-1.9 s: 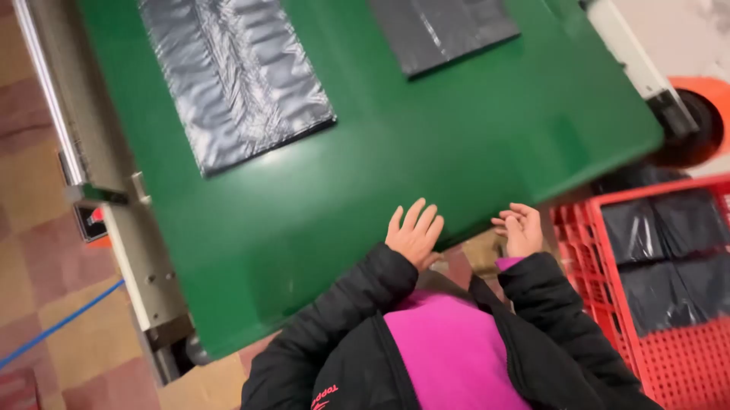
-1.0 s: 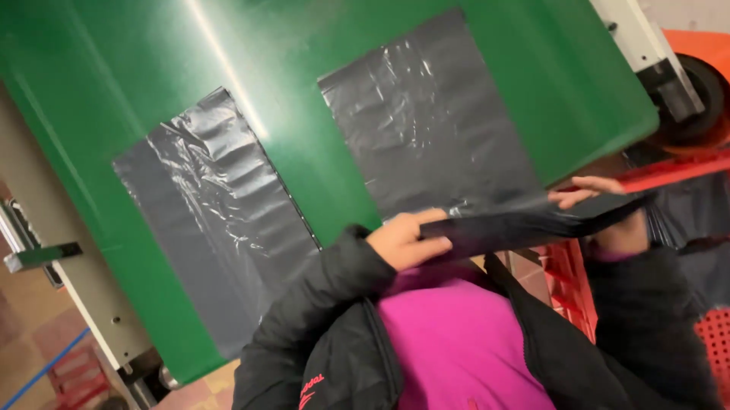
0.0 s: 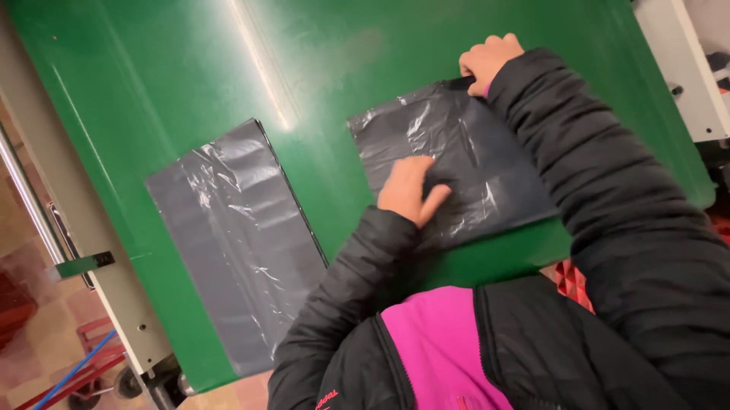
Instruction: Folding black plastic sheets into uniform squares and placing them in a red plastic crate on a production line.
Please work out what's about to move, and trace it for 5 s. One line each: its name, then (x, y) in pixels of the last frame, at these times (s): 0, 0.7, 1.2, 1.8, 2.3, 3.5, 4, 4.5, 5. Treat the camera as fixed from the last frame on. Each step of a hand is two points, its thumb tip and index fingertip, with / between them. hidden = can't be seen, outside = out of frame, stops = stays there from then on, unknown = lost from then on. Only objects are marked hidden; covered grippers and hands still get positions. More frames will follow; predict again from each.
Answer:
black plastic sheet: (462, 165) (461, 223) (482, 228) (485, 204) (511, 199) (516, 193) stops
black plastic sheet: (234, 245) (234, 245) (234, 245) (234, 245) (262, 232) (292, 218) (290, 187) (274, 199) (268, 229)
left hand: (445, 190)/(429, 159) (406, 273)/(379, 251) (462, 257)/(453, 247) (452, 198)/(430, 199) (348, 383)/(316, 362) (152, 297)/(178, 304) (207, 232)/(194, 225) (238, 231)/(225, 206) (182, 276)/(175, 251)
right hand: (473, 91)/(470, 79) (525, 242)/(517, 237) (461, 295)/(442, 286) (483, 232)/(495, 227) (431, 244)/(440, 210) (294, 252)/(285, 234) (274, 148)/(281, 138) (249, 151)/(245, 138) (286, 262)/(275, 260)

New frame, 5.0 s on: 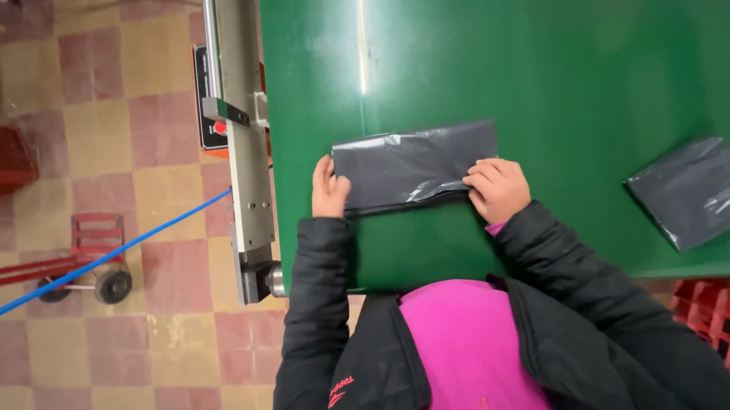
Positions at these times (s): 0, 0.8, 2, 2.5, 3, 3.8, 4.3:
black plastic sheet: (415, 167) (447, 187) (669, 189) outside outside outside outside
left hand: (343, 178)/(330, 158) (416, 183)/(411, 188) (663, 172)/(652, 148) outside outside (544, 273)/(522, 280) (491, 288)/(476, 283)
right hand: (472, 189)/(467, 181) (463, 218)/(452, 208) (710, 203)/outside outside outside (655, 268)/(686, 249) (606, 243)/(612, 236)

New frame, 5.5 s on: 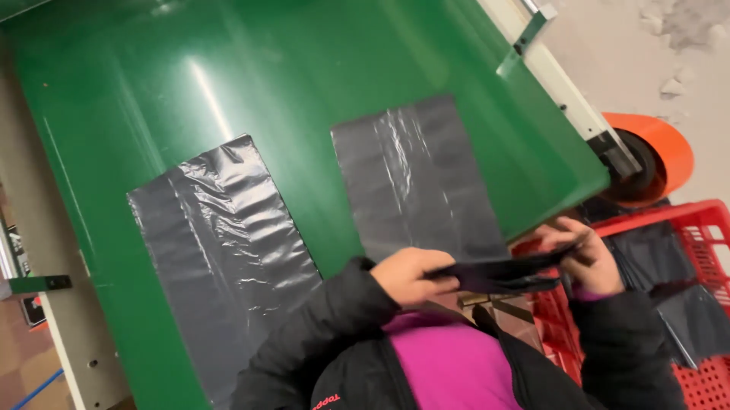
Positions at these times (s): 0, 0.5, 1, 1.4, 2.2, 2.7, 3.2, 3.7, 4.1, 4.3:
black plastic sheet: (424, 199) (411, 184) (414, 173) (419, 182) (447, 216) (470, 215) (475, 214) (493, 211) (471, 210) (471, 210)
black plastic sheet: (226, 262) (226, 262) (226, 262) (226, 262) (226, 262) (226, 262) (226, 262) (280, 265) (293, 259) (296, 265)
left hand: (452, 282)/(452, 274) (344, 152)/(342, 151) (342, 138)/(333, 138) (362, 178)/(390, 174) (399, 264)/(399, 260) (432, 179)/(437, 212) (441, 213)/(429, 207) (289, 381)/(288, 384) (263, 376)/(261, 369) (253, 378)/(258, 376)
right hand: (559, 262)/(563, 221) (442, 104)/(438, 106) (429, 121)/(427, 96) (429, 127)/(429, 121) (485, 242)/(479, 221) (470, 260)/(461, 246) (450, 236)/(450, 223) (428, 286)/(433, 258) (363, 322)/(336, 318) (349, 331)/(324, 328)

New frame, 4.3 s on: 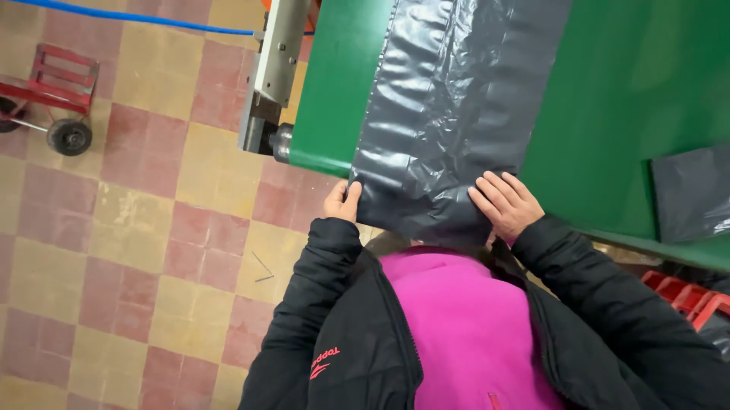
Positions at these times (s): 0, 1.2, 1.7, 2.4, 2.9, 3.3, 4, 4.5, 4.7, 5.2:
black plastic sheet: (456, 120) (452, 69) (455, 69) (459, 96) (480, 128) (487, 131) (643, 174) (633, 173) (692, 207) (656, 314)
left hand: (357, 186)/(358, 188) (379, 53)/(371, 52) (461, 85)/(468, 46) (401, 119)/(404, 79) (454, 120)/(449, 135) (491, 100)/(476, 88) (663, 144)/(652, 124) (658, 156)/(650, 132) (713, 208)/outside outside
right hand: (487, 207)/(470, 187) outside (510, 17)/(521, 2) (510, 136)/(507, 122) (471, 173)/(463, 163) (504, 151)/(493, 144) (691, 186)/(729, 189) (679, 196)/outside outside (667, 335)/(683, 344)

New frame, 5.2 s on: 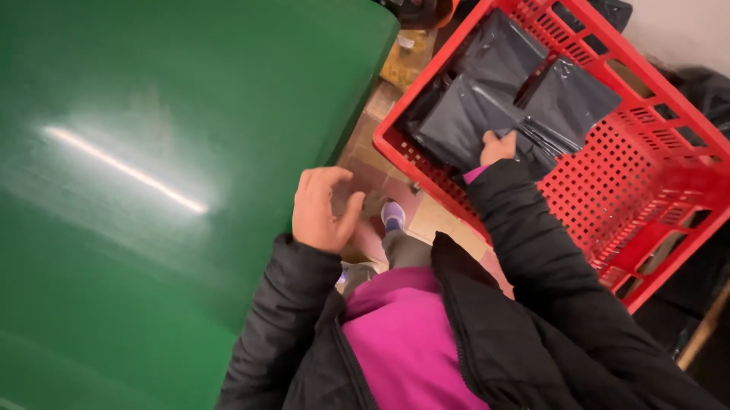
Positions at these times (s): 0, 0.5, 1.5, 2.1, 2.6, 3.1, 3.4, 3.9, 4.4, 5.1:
black plastic sheet: (470, 123) (471, 53) stops
black plastic sheet: hidden hidden (92, 349) (135, 321) (141, 286) (146, 292) (147, 318) (145, 350) (207, 283) (188, 267)
black plastic sheet: hidden hidden (207, 107) (207, 107) (207, 107) (207, 107) (207, 107) (207, 107) (207, 107) (237, 125)
left hand: (360, 195)/(349, 174) (308, 235)/(298, 225) outside outside (63, 351)/(66, 356) (91, 329)/(78, 322) (62, 396)/(92, 345) outside (139, 333)/(165, 340) (274, 258)/(269, 241)
right hand: (489, 130)/(504, 114) (444, 111)/(463, 75) (227, 373)/(187, 380) (139, 315)/(133, 306) (55, 259)/(39, 246) (71, 268)/(59, 259) (105, 334)/(83, 342) (146, 385)/(110, 392) (226, 327)/(229, 324) (341, 214)/(325, 202)

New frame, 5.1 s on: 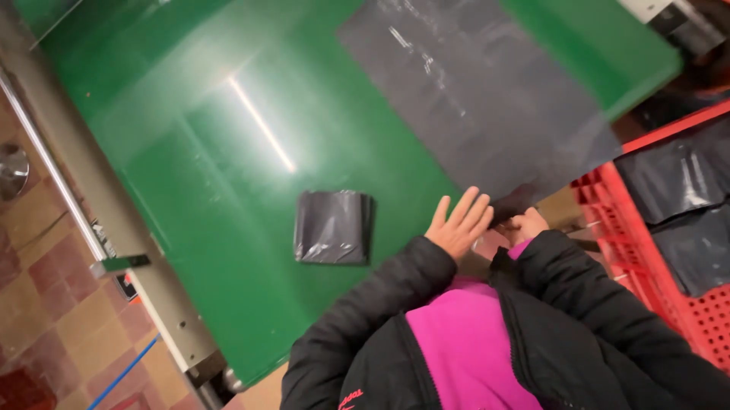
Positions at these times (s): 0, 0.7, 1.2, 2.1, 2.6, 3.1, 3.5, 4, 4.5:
black plastic sheet: (479, 97) (487, 76) (466, 85) (499, 83) (520, 83) (526, 92) (541, 94) (381, 159) (381, 170)
left hand: (474, 224)/(484, 205) (441, 74)/(444, 65) (396, 70)/(386, 73) (457, 114)/(419, 105) (528, 145)/(529, 144) (500, 81)/(482, 84) (505, 115)/(489, 113) (345, 159)/(328, 165) (355, 157)/(340, 153)
right hand: (507, 222)/(497, 204) (577, 29)/(570, 15) outside (568, 70)/(557, 65) (518, 157)/(503, 136) (551, 104)/(533, 98) (537, 120)/(541, 88) (390, 175)/(386, 149) (384, 182)/(385, 127)

